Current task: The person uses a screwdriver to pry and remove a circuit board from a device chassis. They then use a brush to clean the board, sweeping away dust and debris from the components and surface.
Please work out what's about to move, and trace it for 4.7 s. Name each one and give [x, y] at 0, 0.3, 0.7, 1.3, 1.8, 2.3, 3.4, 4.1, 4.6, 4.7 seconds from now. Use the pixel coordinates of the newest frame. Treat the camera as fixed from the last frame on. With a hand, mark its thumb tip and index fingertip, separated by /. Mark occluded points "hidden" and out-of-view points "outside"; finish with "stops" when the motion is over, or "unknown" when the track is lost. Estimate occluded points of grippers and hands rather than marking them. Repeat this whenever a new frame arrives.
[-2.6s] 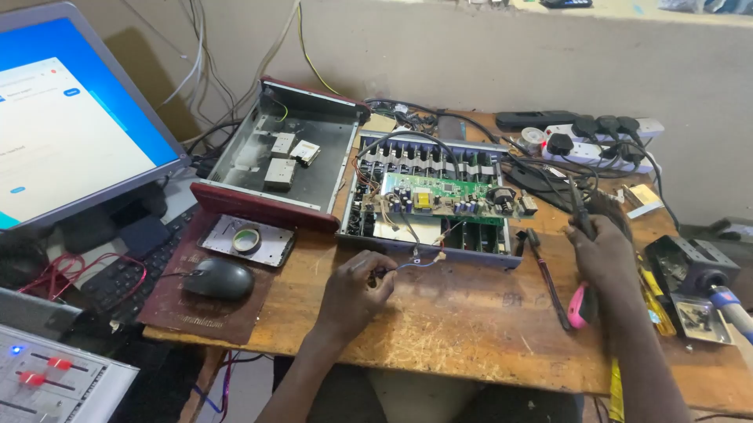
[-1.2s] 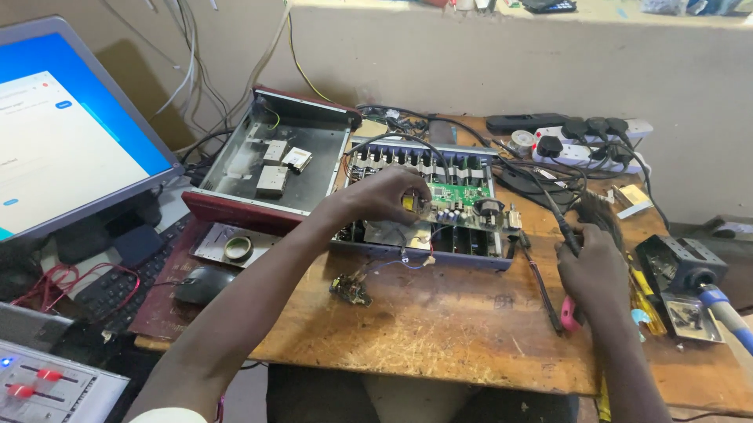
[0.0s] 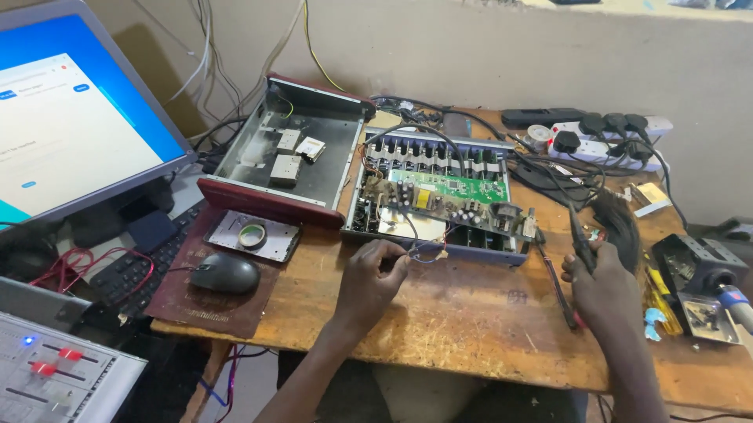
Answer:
long narrow circuit board with yellow transformer: [445, 208] [445, 207] [437, 220] [449, 224] [440, 225] [454, 246] [409, 259] [380, 252] [445, 279] [456, 288]
black long-nose pliers: [582, 244] [569, 251] [566, 253] [560, 242] [549, 237] [550, 231] [561, 246] stops
small wired circuit board: [387, 263] [389, 269] [371, 275] [371, 282] stops
left hand: [405, 261]/[403, 262] [403, 267]/[400, 268] [379, 275]/[377, 278] [441, 245]/[440, 215] [455, 238]/[467, 220] [446, 257]/[469, 235] [397, 229]/[406, 211] [376, 234]/[384, 211] [451, 289]/[457, 248] [462, 305]/[474, 262]
right hand: [572, 260]/[578, 256] [557, 267]/[565, 277] [558, 265]/[568, 262] [550, 245]/[578, 249] [543, 241]/[560, 240] [543, 233]/[556, 225] [419, 362]/[438, 303] [386, 370]/[395, 302] [418, 336]/[421, 305] [458, 330]/[466, 303]

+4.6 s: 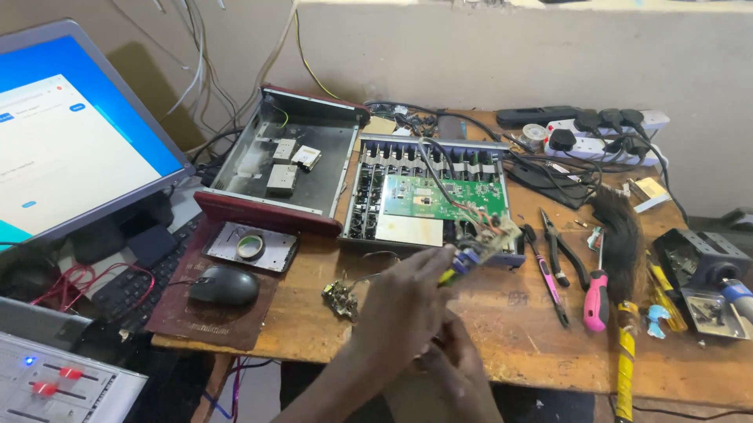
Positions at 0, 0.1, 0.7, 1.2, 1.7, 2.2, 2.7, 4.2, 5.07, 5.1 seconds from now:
long narrow circuit board with yellow transformer: [441, 282] [454, 291] [447, 319] [444, 317] [433, 299] [430, 301] stops
pink and black toothbrush: [546, 274] [546, 274] [546, 274] [546, 274] [546, 274] [546, 274] [544, 273] [529, 353] [531, 372] [532, 365]
left hand: [448, 292]/[452, 251] [460, 307]/[470, 264] [465, 327]/[474, 288] [458, 328]/[490, 307] [458, 322]/[470, 289] [430, 311]/[436, 292] [464, 314]/[451, 279] [463, 312]/[463, 278] stops
right hand: [417, 341]/[421, 308] [458, 333]/[465, 305] [509, 302]/[515, 287] [531, 331]/[542, 324] [539, 326]/[551, 307] [604, 301]/[610, 283] [544, 288]/[548, 279] [534, 381]/[528, 360] [538, 399]/[533, 377] [540, 395]/[535, 375]

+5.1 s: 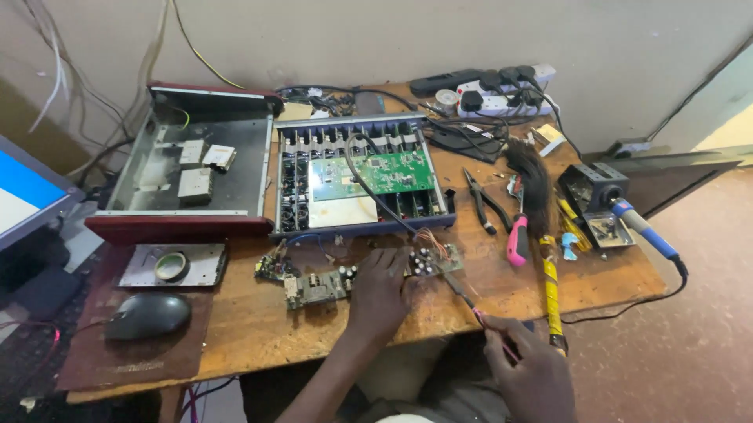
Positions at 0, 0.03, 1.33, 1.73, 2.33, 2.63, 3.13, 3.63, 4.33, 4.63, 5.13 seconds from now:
pink and black toothbrush: [478, 314] [477, 308] [455, 280] [446, 276] [444, 283] [446, 280] [460, 278] [456, 290] [467, 279] [465, 288] [461, 301]
right hand: [489, 337]/[482, 319] [490, 333]/[483, 316] [461, 295]/[455, 279] [450, 296]/[445, 282] [443, 300]/[439, 285] [449, 304]/[444, 288] [468, 303]/[460, 285] [465, 319]/[456, 297] [475, 295]/[468, 283] [471, 304]/[466, 293] [469, 323]/[462, 310]

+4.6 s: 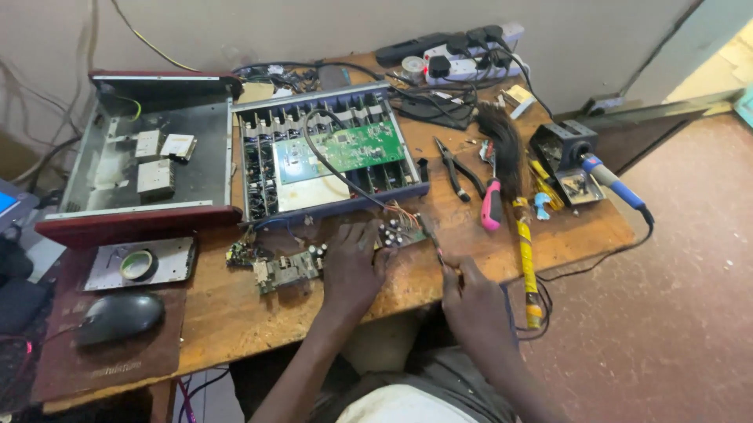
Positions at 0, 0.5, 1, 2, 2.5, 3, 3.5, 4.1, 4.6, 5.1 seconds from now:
pink and black toothbrush: [441, 258] [437, 271] [454, 264] [391, 254] [399, 279] [379, 259] [382, 275] [360, 278] [359, 265] [360, 283]
left hand: [385, 248]/[377, 219] [387, 248]/[377, 220] [389, 249]/[376, 217] [338, 261]/[333, 238] [339, 261]/[333, 239] [346, 264]/[334, 244] [339, 277]/[316, 239] [321, 272]/[306, 260] [321, 266]/[306, 255] [318, 273]/[308, 257]
right hand: [449, 273]/[444, 263] [448, 292]/[441, 280] [459, 282]/[461, 273] [397, 273]/[391, 254] [413, 301]/[405, 292] [387, 285]/[380, 271] [394, 299]/[387, 280] [369, 307]/[364, 289] [358, 294]/[360, 278] [363, 302]/[366, 290]

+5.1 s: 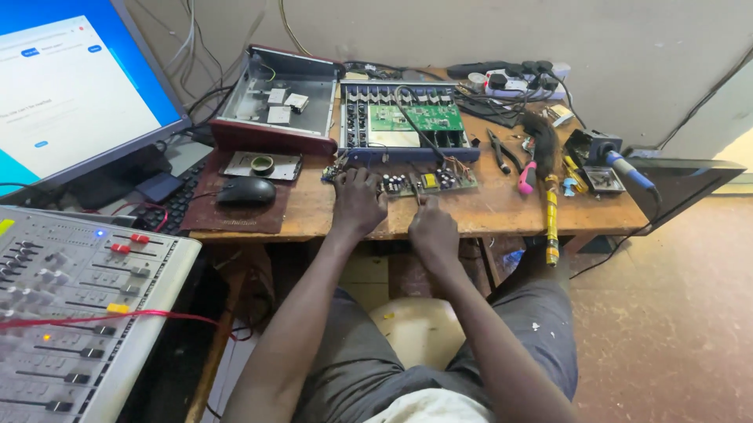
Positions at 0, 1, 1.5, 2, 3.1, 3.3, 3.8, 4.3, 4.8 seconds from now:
long narrow circuit board with yellow transformer: [409, 183] [413, 189] [413, 184] [415, 182] [415, 184] [416, 185] [417, 183] [415, 174] [415, 167]
pink and black toothbrush: [420, 200] [408, 207] [404, 210] [397, 221] [395, 204] [399, 211] [393, 201] stops
left hand: [386, 196]/[380, 184] [381, 198]/[382, 187] [379, 194]/[380, 179] [384, 203]/[382, 181] [371, 204]/[369, 190] [370, 203]/[369, 187] [374, 204]/[371, 188] [376, 200]/[370, 185] [366, 204]/[370, 178]
right hand: [421, 211]/[422, 211] [407, 211]/[404, 202] [405, 220]/[404, 210] [399, 232]/[398, 223] [394, 213]/[393, 210] [403, 222]/[400, 218] [397, 214]/[394, 210] [402, 210]/[399, 204] [405, 216]/[403, 212]

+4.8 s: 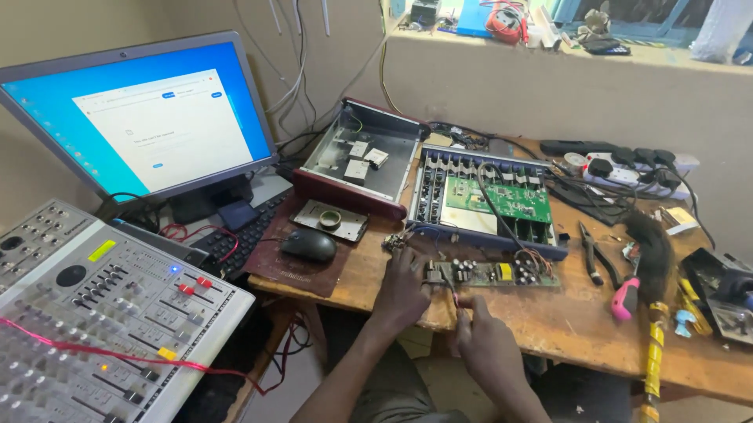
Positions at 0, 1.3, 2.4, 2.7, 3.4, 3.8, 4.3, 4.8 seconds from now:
long narrow circuit board with yellow transformer: [482, 274] [486, 259] [493, 222] [493, 222] [493, 222] [482, 226] [494, 220] [496, 216]
pink and black toothbrush: [456, 297] [539, 277] [575, 219] [576, 187] [569, 179] [565, 183] [493, 232] [475, 248]
open blue device chassis with green board: [485, 200] [485, 200] [491, 198] [500, 161] [502, 150] [494, 157] [503, 150] [503, 150]
left hand: [421, 288]/[431, 260] [431, 278]/[435, 253] [461, 164]/[428, 173] [470, 123]/[447, 132] [469, 175]/[461, 153] [447, 270]/[441, 239] [447, 252]/[459, 242] [455, 240]/[455, 219]
right hand: [460, 316]/[459, 308] [528, 277]/[529, 276] [559, 229]/[551, 224] [562, 195]/[555, 191] [555, 190]/[549, 182] [559, 194]/[549, 184] [483, 236]/[493, 241] [479, 259]/[478, 251]

